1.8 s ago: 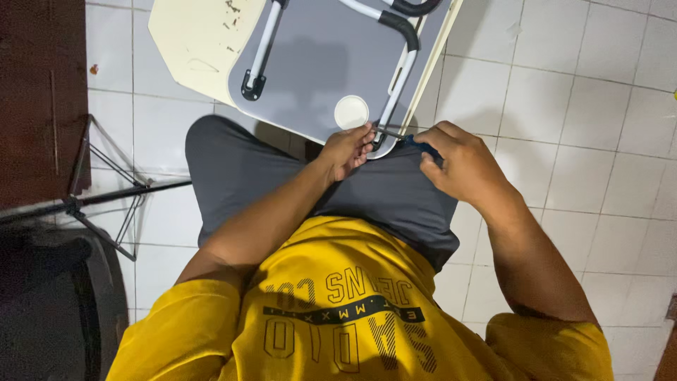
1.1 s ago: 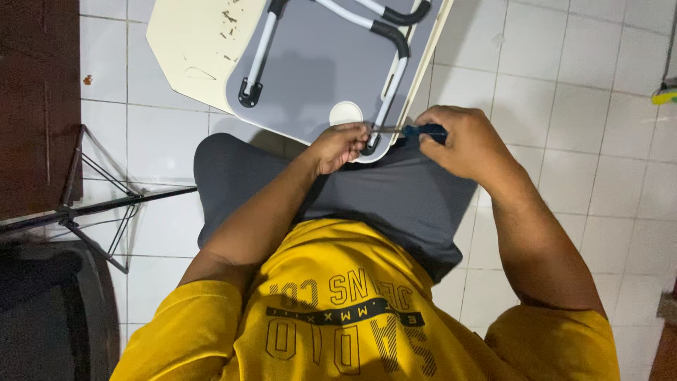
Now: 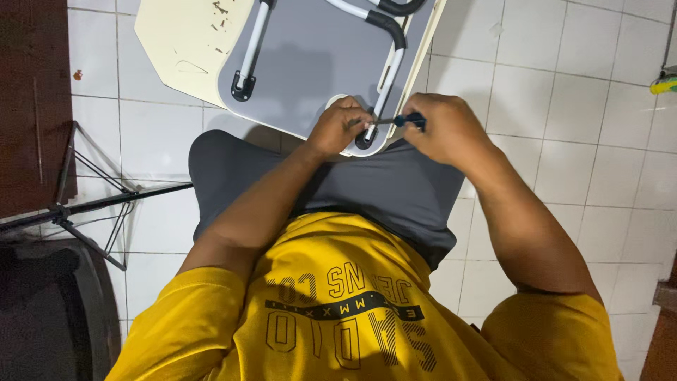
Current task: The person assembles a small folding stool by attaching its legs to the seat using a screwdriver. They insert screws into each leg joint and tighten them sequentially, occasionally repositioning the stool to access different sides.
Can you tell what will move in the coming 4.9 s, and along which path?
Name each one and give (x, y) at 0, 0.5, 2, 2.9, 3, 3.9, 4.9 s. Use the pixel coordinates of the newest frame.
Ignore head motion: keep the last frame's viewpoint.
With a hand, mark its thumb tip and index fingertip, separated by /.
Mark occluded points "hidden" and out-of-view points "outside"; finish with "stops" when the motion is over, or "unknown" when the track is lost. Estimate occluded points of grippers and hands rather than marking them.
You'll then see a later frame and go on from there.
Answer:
blue-handled screwdriver: (400, 121) (376, 113) (402, 115) (400, 114) (400, 114) (396, 119) (390, 114)
right hand: (407, 129)/(407, 115) (377, 126)/(380, 107) (414, 119)/(413, 107) (409, 120)/(410, 107) (409, 119)/(410, 107) (410, 134)/(400, 120) (390, 113)/(399, 105)

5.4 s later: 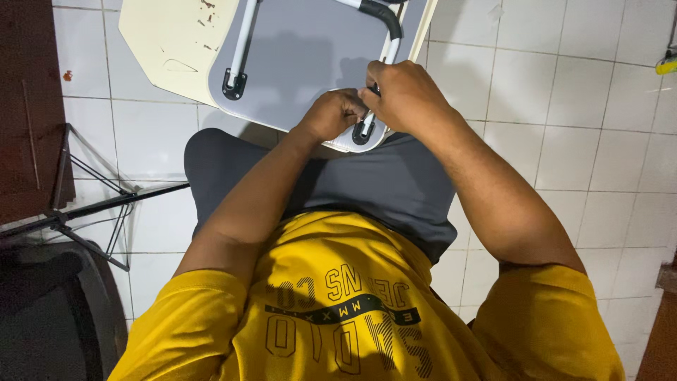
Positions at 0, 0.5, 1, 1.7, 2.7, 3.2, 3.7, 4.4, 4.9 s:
blue-handled screwdriver: (373, 92) (384, 104) (389, 110) (383, 115) (381, 107) (376, 111) stops
left hand: (359, 121)/(360, 115) (360, 121)/(361, 118) (357, 140)/(367, 108) (357, 147)/(365, 117) (356, 149)/(363, 116) (378, 138)/(372, 103) (385, 132)/(375, 108) (385, 133)/(389, 105) (382, 127)/(384, 105)
right hand: (364, 94)/(375, 87) (382, 94)/(390, 89) (390, 108)/(401, 95) (385, 128)/(387, 107) (386, 100)/(412, 100) (372, 101)/(407, 108) (379, 114)/(407, 117) (381, 124)/(392, 101) (381, 119)/(396, 106)

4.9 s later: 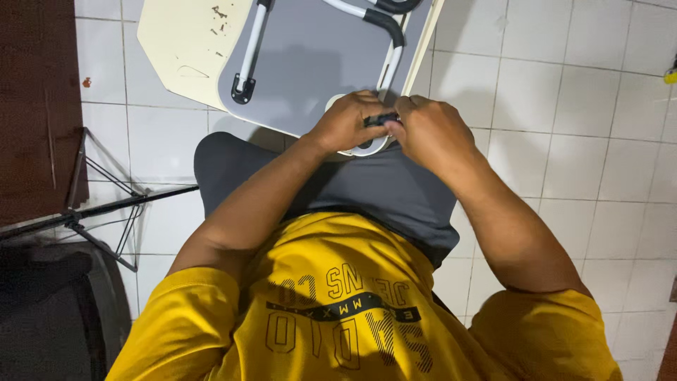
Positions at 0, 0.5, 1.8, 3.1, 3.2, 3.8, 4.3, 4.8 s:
left hand: (387, 134)/(390, 113) (382, 131)/(383, 117) (382, 132)/(382, 121) (385, 132)/(384, 118) (383, 134)/(384, 126) (357, 155)/(365, 117) stops
right hand: (386, 125)/(400, 113) (383, 117)/(410, 110) (385, 116)/(411, 117) (388, 117)/(415, 116) (386, 128)/(402, 110) (391, 134)/(399, 113) (385, 134)/(394, 118) (384, 131)/(391, 102)

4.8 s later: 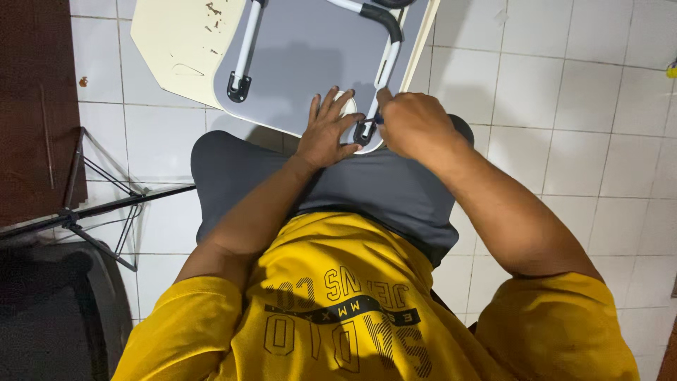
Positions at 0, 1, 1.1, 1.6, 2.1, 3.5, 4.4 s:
blue-handled screwdriver: (379, 120) (397, 113) (394, 111) (382, 116) (379, 121) (413, 165) (400, 178)
small metal screw: hidden hidden hidden hidden (300, 97) (361, 139) (377, 155)
left hand: (357, 152)/(361, 119) (224, 86)/(219, 71) (210, 74)/(205, 63) (219, 55)/(218, 56) (291, 97)/(296, 96) (356, 134)/(359, 142) (375, 151)/(374, 162)
right hand: (380, 130)/(386, 100) (413, 109)/(416, 110) (412, 110)/(413, 114) (397, 115)/(400, 119) (396, 131)/(401, 119) (429, 186)/(433, 167) (410, 198)/(408, 182)

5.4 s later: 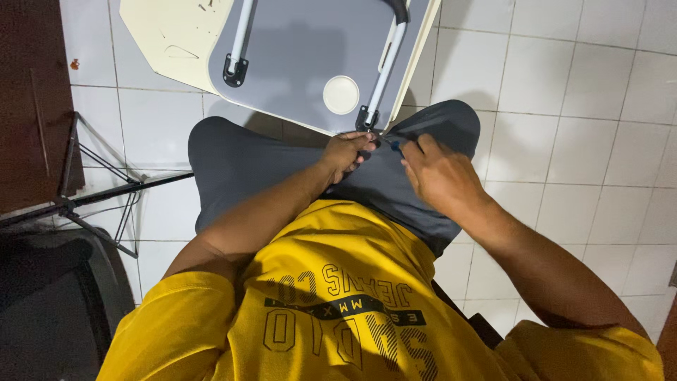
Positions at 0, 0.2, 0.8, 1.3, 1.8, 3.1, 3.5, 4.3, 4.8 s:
blue-handled screwdriver: (396, 146) (396, 135) (387, 123) (395, 123) (384, 130) (383, 125) stops
left hand: (368, 136)/(373, 139) (364, 137)/(367, 139) (359, 141)/(363, 105) (363, 143)/(368, 101) (377, 143)/(379, 117) (378, 135)/(378, 126) stops
right hand: (404, 164)/(407, 149) (404, 152)/(412, 132) (390, 130)/(418, 127) (408, 130)/(409, 111) (388, 124)/(428, 143) (391, 130)/(416, 121) (391, 129)/(420, 125) (384, 134)/(414, 125) (387, 144)/(393, 114)

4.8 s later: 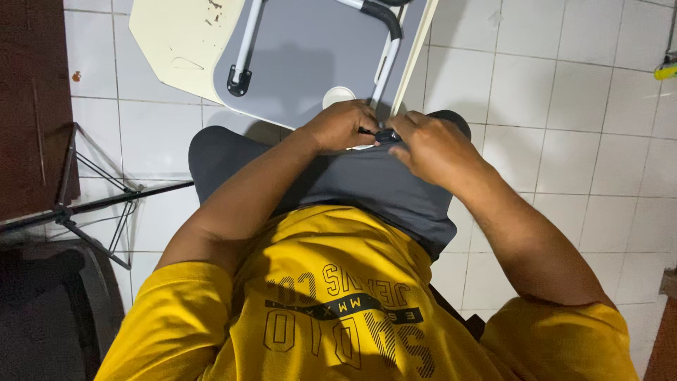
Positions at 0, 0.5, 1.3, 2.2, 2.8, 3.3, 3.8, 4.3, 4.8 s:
blue-handled screwdriver: (384, 134) (382, 135) (385, 140) (381, 140) (390, 133) (369, 122) (366, 122) (352, 131) (420, 150)
left hand: (376, 146)/(378, 138) (373, 146)/(378, 140) (336, 128)/(340, 108) (332, 125)/(334, 106) (201, 41)/(197, 27) (199, 29)/(204, 20) (205, 36)/(196, 33) (249, 76)/(255, 87) (349, 120)/(356, 124)
right hand: (386, 153)/(391, 125) (384, 148)/(397, 131) (385, 151)/(400, 136) (381, 146)/(394, 137) (387, 135)/(402, 124) (379, 125)/(386, 116) (379, 125)/(384, 118) (368, 137)/(374, 128) (433, 166)/(438, 148)

